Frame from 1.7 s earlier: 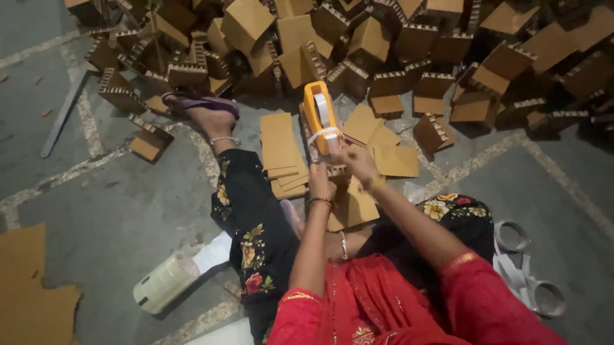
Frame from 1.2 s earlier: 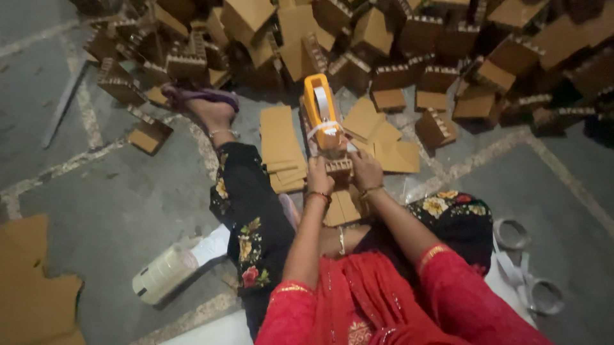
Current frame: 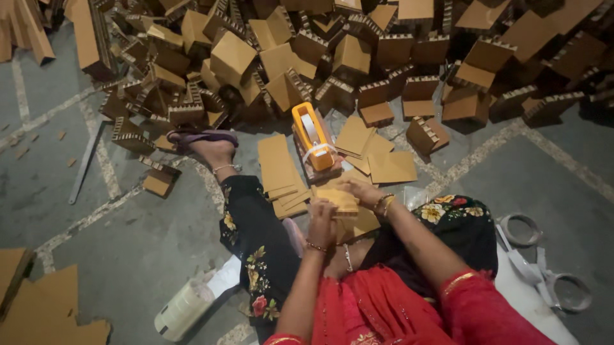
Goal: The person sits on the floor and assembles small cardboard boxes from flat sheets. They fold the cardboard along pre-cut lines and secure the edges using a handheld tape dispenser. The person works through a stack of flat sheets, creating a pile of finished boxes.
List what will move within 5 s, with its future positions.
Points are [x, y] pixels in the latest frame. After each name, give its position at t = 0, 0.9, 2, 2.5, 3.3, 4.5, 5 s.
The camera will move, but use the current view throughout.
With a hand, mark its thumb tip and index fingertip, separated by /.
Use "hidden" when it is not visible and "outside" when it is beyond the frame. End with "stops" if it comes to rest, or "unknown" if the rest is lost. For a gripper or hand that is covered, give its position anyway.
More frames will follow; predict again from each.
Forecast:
honeycomb cardboard corner piece: [426, 136] [426, 136] [418, 147] [432, 162] [369, 203] [341, 230] [340, 229]
flat cardboard sheet: hidden hidden hidden hidden [329, 211] [330, 200] [334, 198]
left hand: [332, 219]/[334, 207] [327, 218]/[323, 205] [324, 219]/[320, 214] [349, 236]/[345, 214] [327, 218]/[327, 211] [328, 217]/[327, 205] [327, 217]/[329, 198]
right hand: [343, 192]/[341, 184] [336, 212]/[327, 198] [424, 157]/[420, 133] [444, 147]/[445, 143] [370, 186]/[368, 192] [343, 223]/[338, 211] [345, 216]/[336, 208]

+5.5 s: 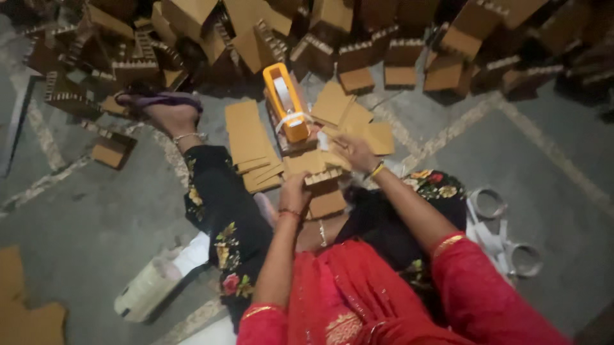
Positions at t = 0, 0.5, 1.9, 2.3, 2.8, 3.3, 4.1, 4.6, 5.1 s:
honeycomb cardboard corner piece: [324, 192] [323, 189] [325, 184] [319, 183] [317, 184] [316, 175] [315, 179] [321, 187] [293, 162]
flat cardboard sheet: [372, 139] [357, 123] stops
left hand: [309, 187]/[309, 172] [308, 186]/[307, 170] [319, 181]/[311, 168] [312, 183]/[299, 158] [302, 171]/[308, 164] [300, 168]/[304, 158] [300, 165]/[304, 156] [311, 184]/[315, 173] [283, 170]/[274, 169]
right hand: [333, 149]/[331, 138] [369, 135]/[364, 130] [329, 173]/[322, 160] [331, 174]/[328, 162] [320, 166]/[314, 146] [304, 122]/[303, 129] [303, 133]/[305, 132] [324, 164]/[326, 159] [302, 175]/[306, 151]

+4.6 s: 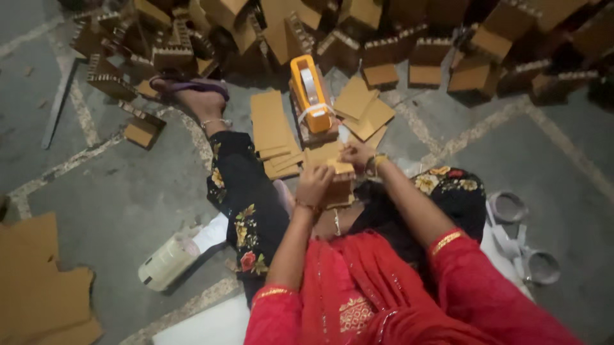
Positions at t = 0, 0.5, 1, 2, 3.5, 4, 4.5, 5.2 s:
honeycomb cardboard corner piece: [337, 182] [310, 155] [325, 165] [333, 167] [331, 165] [333, 171] [328, 163] [330, 163]
left hand: [328, 178]/[333, 167] [300, 163]/[292, 162] [323, 164]/[323, 142] [314, 153]/[321, 151] [323, 166]/[329, 148] [317, 166]/[321, 152] stops
right hand: [340, 160]/[342, 155] [320, 168]/[325, 144] [334, 157]/[326, 144] [343, 166]/[350, 162] [332, 170]/[333, 154] [337, 107]/[333, 108] [333, 154]/[334, 163] [325, 136]/[325, 135]

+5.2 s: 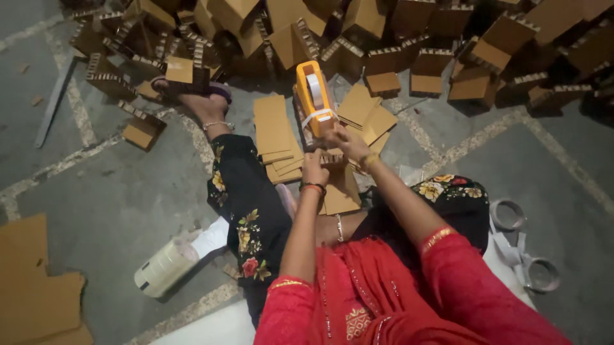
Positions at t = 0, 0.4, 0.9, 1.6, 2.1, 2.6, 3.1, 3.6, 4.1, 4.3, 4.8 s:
honeycomb cardboard corner piece: [333, 167] [342, 175] [340, 160] [340, 101] hidden hidden hidden hidden hidden hidden hidden
honeycomb cardboard corner piece: [383, 73] [383, 73] [383, 73] [383, 73] [375, 57] [390, 74] [335, 184] [329, 181] [331, 181] [333, 182] [334, 186]
flat cardboard sheet: hidden hidden hidden hidden hidden hidden hidden [321, 157] [324, 154] [325, 155] [283, 164]
left hand: [320, 170]/[324, 156] [328, 177]/[331, 162] [327, 174]/[327, 162] [331, 175]/[329, 175] [344, 198]/[336, 184] [345, 199]/[337, 187] [311, 167]/[306, 162] [317, 158]/[309, 151] [313, 150]/[315, 146] [323, 154]/[323, 145] [322, 148]/[323, 149]
right hand: [328, 140]/[327, 139] [336, 160]/[339, 159] [352, 138]/[348, 138] [358, 81]/[360, 73] [367, 52]/[371, 33] [399, 78]/[409, 68] [337, 172]/[331, 166] [335, 173]/[327, 164] [335, 172]/[329, 165] [335, 173]/[329, 166] [334, 173]/[326, 159]

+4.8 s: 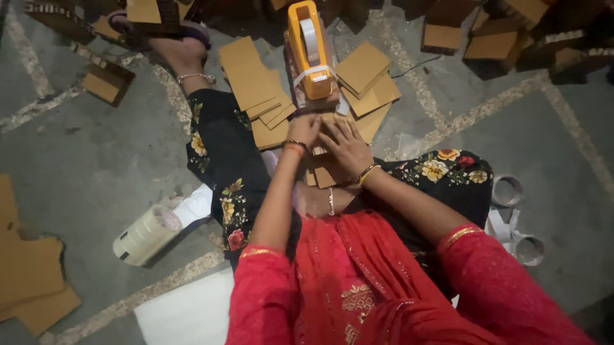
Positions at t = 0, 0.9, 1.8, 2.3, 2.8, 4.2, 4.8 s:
honeycomb cardboard corner piece: [329, 165] [326, 157] [324, 154] [327, 156] [327, 159] [319, 140] [322, 134]
flat cardboard sheet: hidden [356, 86] [362, 81] [351, 100] [351, 118] [319, 117] hidden
left hand: [317, 116]/[317, 117] [312, 152]/[314, 136] [312, 147]/[310, 136] [314, 151]/[312, 136] [314, 153]/[312, 137] [324, 134]/[313, 116] [307, 131]/[311, 112]
right hand: [330, 149]/[322, 132] [338, 78]/[336, 63] [372, 104]/[385, 79] [364, 97]/[369, 89] [363, 126]/[361, 114] [326, 133]/[327, 116] [312, 58]/[319, 62]

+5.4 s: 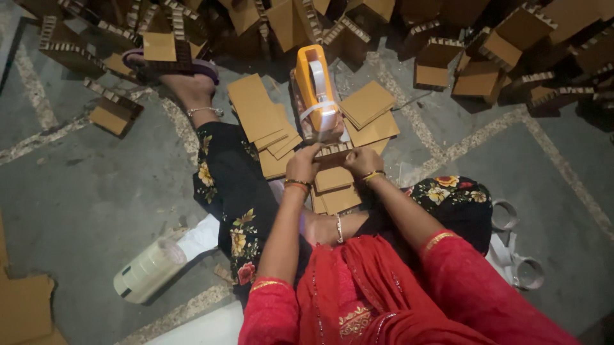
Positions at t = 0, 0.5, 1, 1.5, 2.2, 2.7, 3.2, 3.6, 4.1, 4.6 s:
honeycomb cardboard corner piece: [333, 167] [332, 170] [334, 165] [324, 155] [332, 167] [328, 165] [329, 166] [331, 164] stops
left hand: [318, 164]/[321, 146] [316, 164]/[326, 149] [318, 164]/[316, 153] [322, 190]/[312, 184] [327, 165]/[321, 151] [321, 162]/[321, 146] [320, 162]/[319, 145] [319, 160]/[319, 145] [313, 160]/[322, 143] [313, 160]/[324, 145]
right hand: [344, 156]/[352, 157] [334, 137]/[338, 140] [357, 141]/[350, 145] [346, 160]/[347, 140] [333, 167]/[340, 146] [339, 143]/[342, 130] [340, 138]/[340, 146] [342, 157]/[351, 148] [331, 120]/[332, 120] [331, 133]/[332, 130]

